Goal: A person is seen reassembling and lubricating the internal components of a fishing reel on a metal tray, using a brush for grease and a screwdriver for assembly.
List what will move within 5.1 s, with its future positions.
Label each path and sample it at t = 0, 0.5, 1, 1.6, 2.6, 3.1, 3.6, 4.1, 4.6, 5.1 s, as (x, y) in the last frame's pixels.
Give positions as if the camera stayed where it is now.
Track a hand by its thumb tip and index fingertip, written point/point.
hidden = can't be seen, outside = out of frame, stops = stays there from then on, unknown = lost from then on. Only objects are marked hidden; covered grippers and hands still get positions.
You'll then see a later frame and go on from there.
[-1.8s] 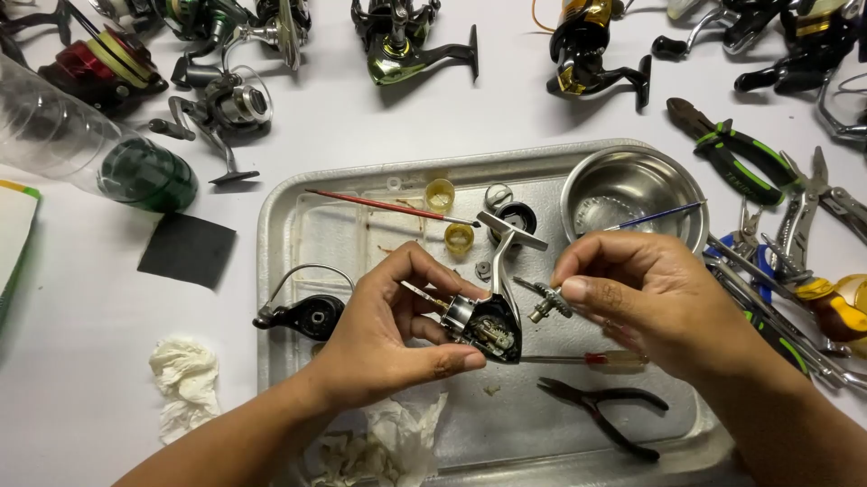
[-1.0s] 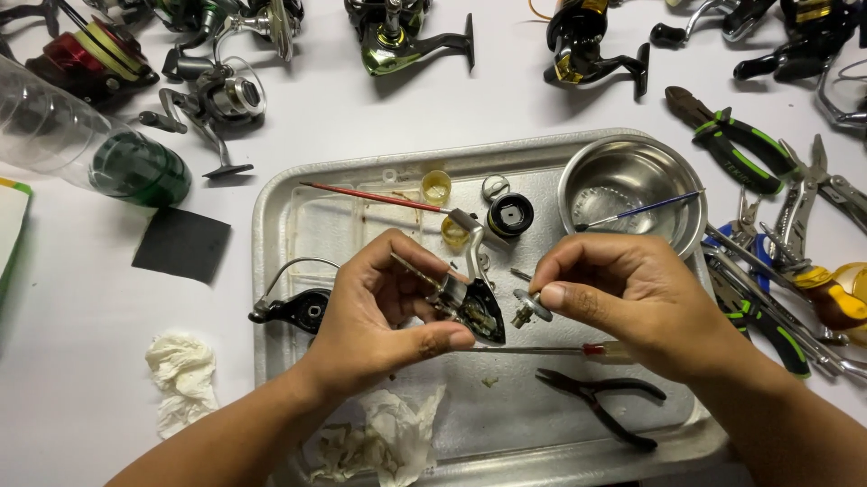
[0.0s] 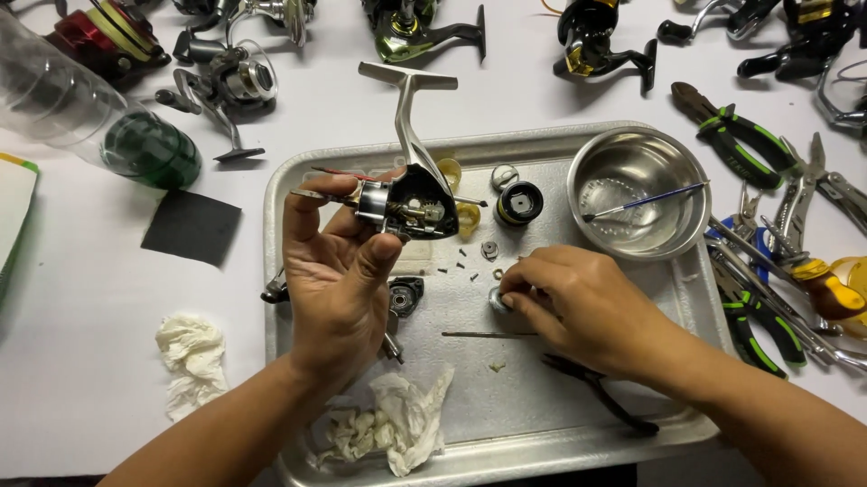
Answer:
open black reel body with silver foot: (415, 200) (449, 228) (470, 269) (467, 284) (513, 307) (513, 314) (517, 319) stops
red-handled paintbrush: (386, 183) (386, 183) (393, 190) (447, 108) (711, 278) (694, 320) (681, 325) (674, 261) (678, 245) (691, 262)
left hand: (392, 240)/(343, 185) (421, 258)/(392, 206) (440, 281)/(429, 227) (427, 298)/(427, 232) (487, 314)/(484, 265) (488, 322)/(474, 272) (495, 333)/(477, 281) (498, 344)/(482, 287) (497, 340)/(484, 286) (494, 336)/(479, 284)
right hand: (510, 301)/(508, 292) (515, 245)/(510, 235) (437, 209)/(438, 184) (494, 154)/(493, 152) (643, 303)/(684, 285) (599, 333)/(618, 334) (572, 335)/(602, 327) (575, 306)/(597, 291) (579, 293)/(604, 279) (592, 292)/(619, 283)

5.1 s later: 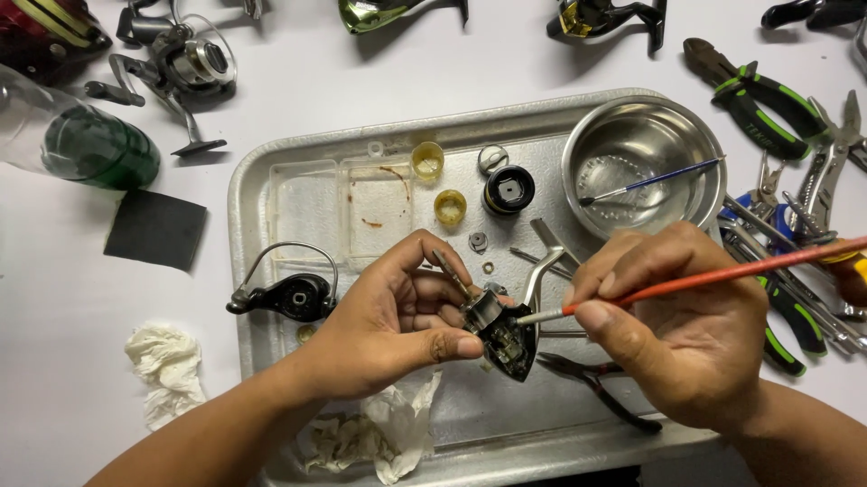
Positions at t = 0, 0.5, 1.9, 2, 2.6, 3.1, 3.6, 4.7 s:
open black reel body with silver foot: (505, 337) (503, 330) (499, 299) (496, 293) (495, 303) (497, 310) stops
red-handled paintbrush: (702, 279) (688, 384) (729, 256) (727, 258) (709, 301) (703, 315) (701, 340) (729, 311)
left hand: (477, 350)/(461, 291) (474, 340)/(459, 282) (470, 330)/(434, 277) (467, 328)/(428, 279) (473, 343)/(431, 290) (479, 351)/(439, 300) (483, 355)/(446, 307) (475, 343)/(429, 290)
right hand: (584, 304)/(615, 294) (563, 356)/(594, 361) (691, 253)/(706, 248) (678, 255)/(693, 249) (616, 296)/(649, 293) (582, 308)/(620, 313) (581, 316)/(622, 329) (657, 283)/(691, 291)

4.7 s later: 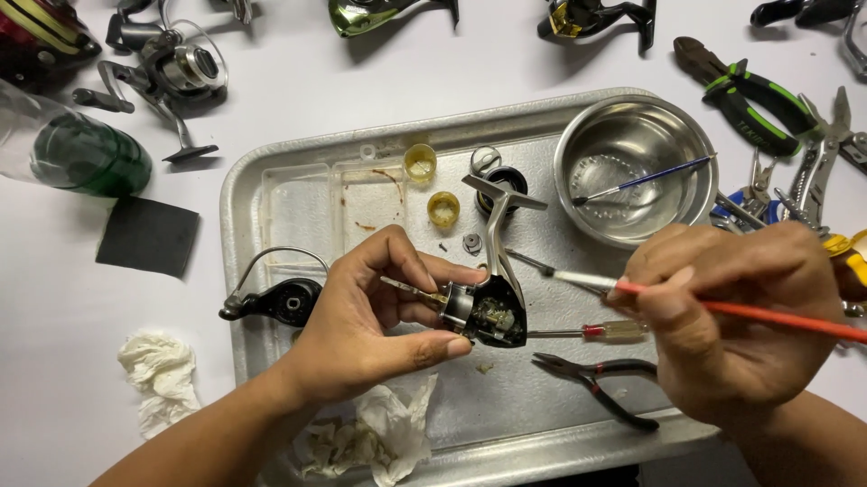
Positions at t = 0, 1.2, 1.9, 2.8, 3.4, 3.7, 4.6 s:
open black reel body with silver foot: (493, 310) (509, 348) stops
red-handled paintbrush: (718, 308) (688, 268) (682, 276) (667, 271) (676, 270) (675, 270) (684, 270)
left hand: (466, 345)/(419, 292) (437, 294)/(440, 287) (448, 283)/(439, 286) (437, 270)/(429, 277) (441, 283)/(440, 290) (436, 277)/(433, 283) (445, 286)/(450, 283)
right hand: (646, 282)/(680, 289) (581, 261)/(614, 236) (578, 271)/(607, 249) (570, 270)/(600, 248) (570, 267)/(599, 243) (570, 267)/(599, 243) (581, 262)/(605, 234)

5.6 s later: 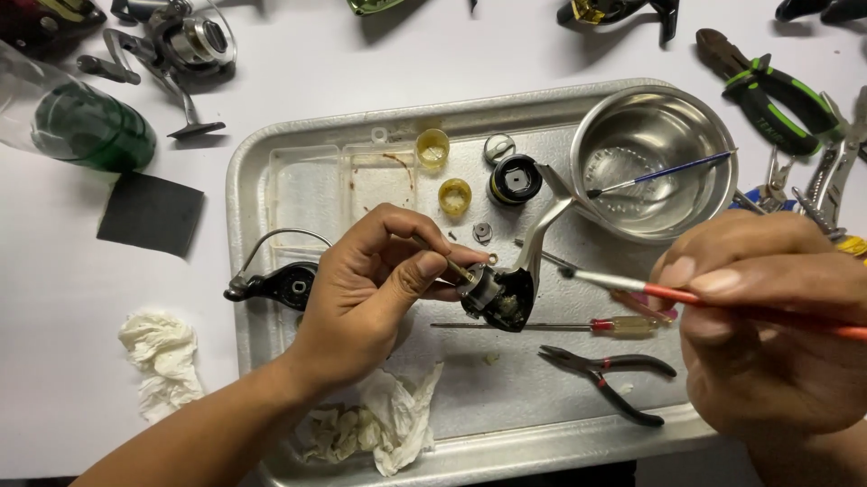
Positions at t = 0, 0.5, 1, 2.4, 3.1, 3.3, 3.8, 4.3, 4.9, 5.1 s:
open black reel body with silver foot: (505, 296) (506, 309) (508, 311) (505, 299) (508, 301) (508, 301) (510, 302) (512, 334) (503, 334) (504, 334)
red-handled paintbrush: (732, 306) (703, 293) (703, 317) (697, 282) (704, 308) (698, 319) (722, 291) (759, 244) (634, 285) (635, 285)
left hand: (440, 260)/(443, 250) (447, 268)/(453, 262) (452, 269)/(458, 263) (432, 242)/(435, 236) (435, 244)/(438, 240) (435, 245)/(438, 241) (437, 246)/(440, 244) (447, 259)/(449, 257) (443, 254)/(445, 253) (454, 263)/(456, 264)
right hand: (700, 311)/(719, 287) (584, 316)/(636, 265) (576, 328)/(611, 292) (602, 318)/(652, 303) (603, 328)/(646, 321) (598, 334)/(638, 329) (662, 306)/(724, 289) (760, 271)/(740, 238) (546, 345)/(580, 286) (543, 342)/(585, 284)

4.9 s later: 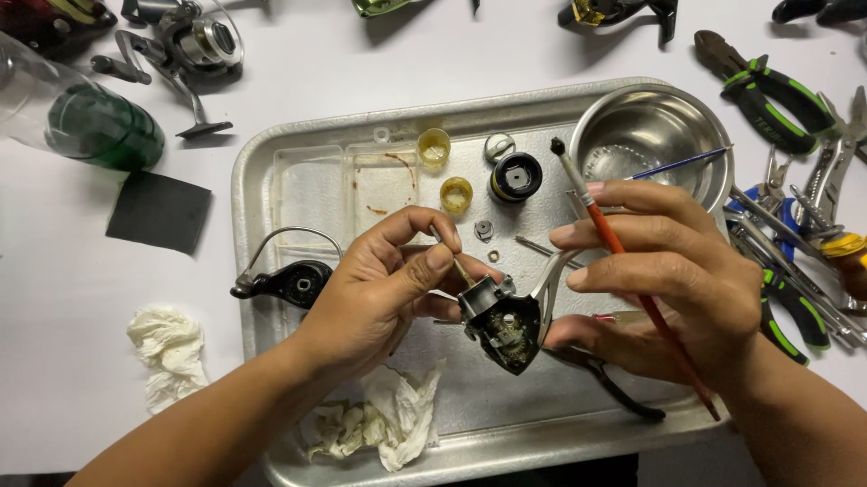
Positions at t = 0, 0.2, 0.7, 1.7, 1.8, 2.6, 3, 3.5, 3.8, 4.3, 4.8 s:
open black reel body with silver foot: (508, 329) (509, 328) (499, 299) (497, 293) (498, 295) (503, 301) (502, 300) (505, 303) stops
red-handled paintbrush: (635, 280) (636, 279) (681, 245) (668, 228) (666, 229) (677, 241) (685, 253) (683, 248) (676, 242) (685, 258) (691, 276)
right hand: (550, 339)/(583, 281) (547, 336)/(588, 279) (630, 289)/(635, 262) (623, 260)/(625, 242) (621, 262)/(625, 243) (604, 283)/(617, 262) (629, 283)/(645, 265) (618, 274)/(646, 254) (608, 269)/(638, 256) (612, 272)/(644, 266) (607, 294)/(645, 280)

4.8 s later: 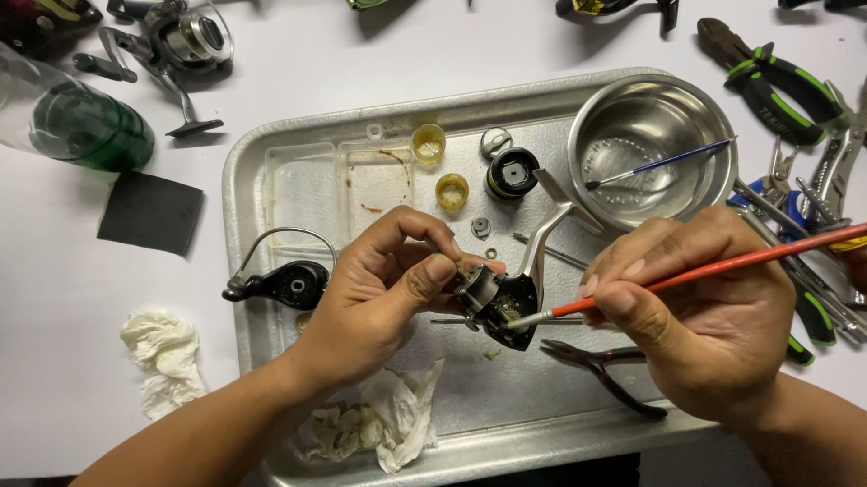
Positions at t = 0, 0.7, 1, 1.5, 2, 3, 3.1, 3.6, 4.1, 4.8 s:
red-handled paintbrush: (691, 276) (702, 273) (702, 268) (704, 262) (704, 266) (725, 262) (725, 263) (722, 274) (713, 295) (705, 315)
right hand: (604, 294)/(644, 279) (634, 277)/(678, 266) (618, 283)/(661, 268) (614, 279)/(651, 268) (617, 283)/(654, 268) (727, 258)/(765, 228) (732, 260)/(763, 230) (716, 273)/(757, 239) (682, 301)/(734, 267) (630, 329)/(666, 304)

